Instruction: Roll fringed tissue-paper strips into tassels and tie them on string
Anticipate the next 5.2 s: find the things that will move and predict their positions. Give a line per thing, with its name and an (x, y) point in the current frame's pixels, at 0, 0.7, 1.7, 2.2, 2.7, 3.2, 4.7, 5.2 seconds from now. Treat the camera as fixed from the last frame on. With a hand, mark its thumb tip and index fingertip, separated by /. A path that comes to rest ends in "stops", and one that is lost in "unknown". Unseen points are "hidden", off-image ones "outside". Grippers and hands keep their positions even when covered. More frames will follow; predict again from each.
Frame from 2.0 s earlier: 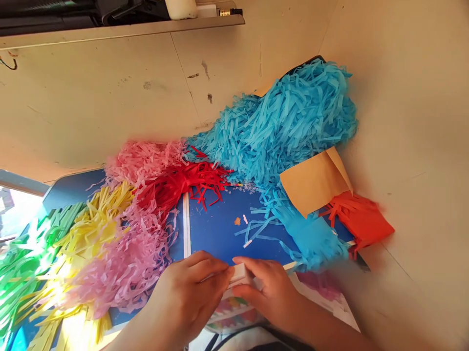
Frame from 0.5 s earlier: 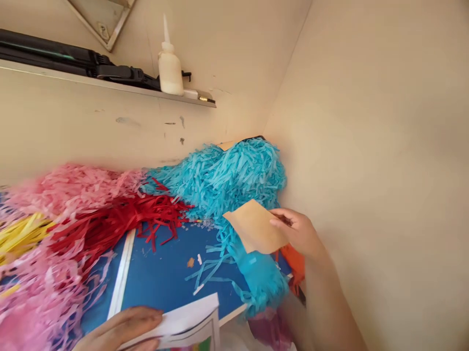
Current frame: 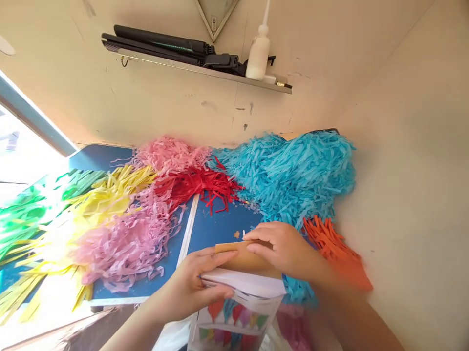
clear plastic garland packet with colorful printed card: (236, 317) (234, 312) (228, 299) (225, 292) (222, 295) (211, 266) (218, 243) (218, 240)
brown paper envelope: (245, 259) (237, 257) (312, 230) (308, 233) stops
left hand: (233, 292)/(240, 254) (229, 290)/(234, 242) (226, 270)/(231, 260) (224, 274)/(232, 264) (219, 274)/(228, 261) (198, 253)/(211, 247) (213, 258)/(224, 246) (212, 261)/(228, 250)
right hand: (249, 246)/(241, 245) (244, 244)/(239, 246) (340, 224)/(394, 221) (243, 272)/(263, 230) (241, 264)/(268, 224) (237, 251)/(272, 205) (238, 260)/(236, 258) (241, 248)/(236, 252)

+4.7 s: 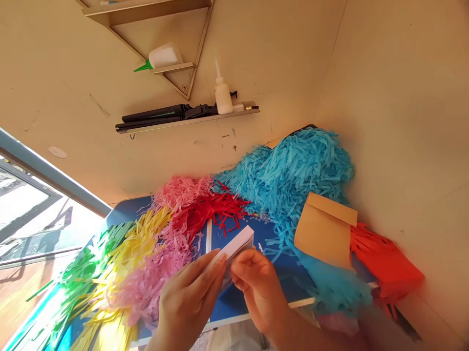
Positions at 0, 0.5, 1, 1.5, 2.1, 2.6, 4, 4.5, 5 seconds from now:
clear plastic garland packet with colorful printed card: (232, 259) (231, 258) (230, 257) (228, 257) (224, 258) (226, 289) outside stops
left hand: (217, 270)/(224, 259) (219, 274)/(229, 261) (220, 277)/(232, 261) (220, 276)/(225, 259) (215, 277)/(223, 257) (205, 278)/(215, 257) unknown
right hand: (234, 267)/(238, 267) (236, 257)/(238, 262) (236, 255)/(237, 262) (236, 256)/(242, 252) (229, 258)/(237, 252) (232, 261)/(232, 247) (220, 304)/(218, 297) (266, 304)/(263, 296) outside/(237, 345)

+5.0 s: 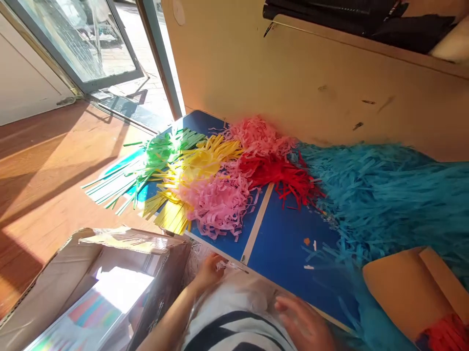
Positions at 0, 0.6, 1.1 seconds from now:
white string: (220, 264) (205, 263) (222, 274)
left hand: (228, 269)/(230, 262) (206, 256)/(204, 271) (225, 285)/(217, 304)
right hand: (283, 311)/(275, 300) (240, 304)/(235, 267) (229, 288)/(225, 279)

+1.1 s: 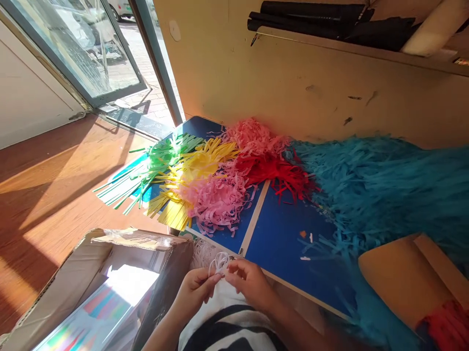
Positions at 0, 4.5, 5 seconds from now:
stack of orange fringed tissue paper: (447, 327) (443, 309) (465, 325)
right hand: (226, 277)/(223, 270) outside/(456, 342) outside

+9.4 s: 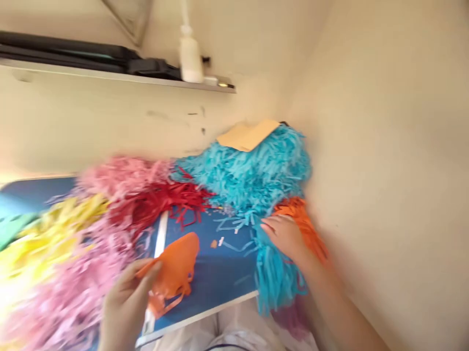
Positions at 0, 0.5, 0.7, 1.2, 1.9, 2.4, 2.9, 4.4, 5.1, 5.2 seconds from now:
single orange fringed tissue sheet: (174, 271) (170, 279) (170, 286) (154, 272) (195, 276) (197, 280) (200, 280) (203, 273) stops
left hand: (158, 266)/(155, 268) (166, 276)/(151, 288) (155, 282)/(159, 261) (120, 275)/(126, 277) (161, 299)/(181, 281) (184, 299)/(196, 289) (185, 280)/(183, 288) (187, 288)/(194, 286) (182, 276)/(183, 284) (184, 275)/(183, 284)
right hand: (259, 226)/(255, 223) (184, 276)/(174, 272) (186, 263)/(178, 267) (155, 304)/(136, 305) (218, 253)/(216, 237) (212, 302)/(198, 291) (213, 263)/(214, 270) (222, 277)/(211, 275) (215, 259)/(218, 264) (216, 257)/(220, 261)

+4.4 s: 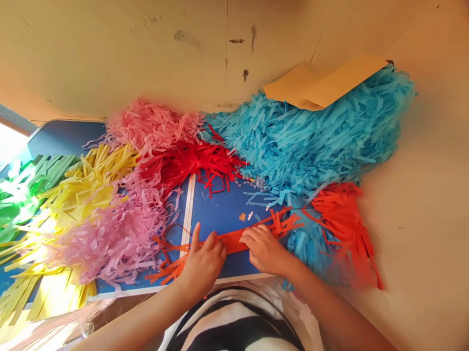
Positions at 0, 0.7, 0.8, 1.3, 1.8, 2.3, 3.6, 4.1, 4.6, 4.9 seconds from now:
left hand: (218, 252)/(224, 251) (214, 242)/(214, 248) (215, 240)/(214, 247) (216, 239)/(213, 248) (223, 245)/(226, 245) (221, 243)/(227, 244) (212, 236)/(213, 237) (226, 240)/(225, 241) (223, 235)/(223, 241) (218, 239)/(220, 241)
right hand: (253, 250)/(241, 245) (246, 230)/(248, 236) (246, 228)/(249, 233) (246, 229)/(250, 233) (246, 236)/(244, 239) (239, 236)/(239, 239) (248, 228)/(249, 229) (234, 233)/(237, 236) (231, 234)/(232, 236) (247, 232)/(246, 237)

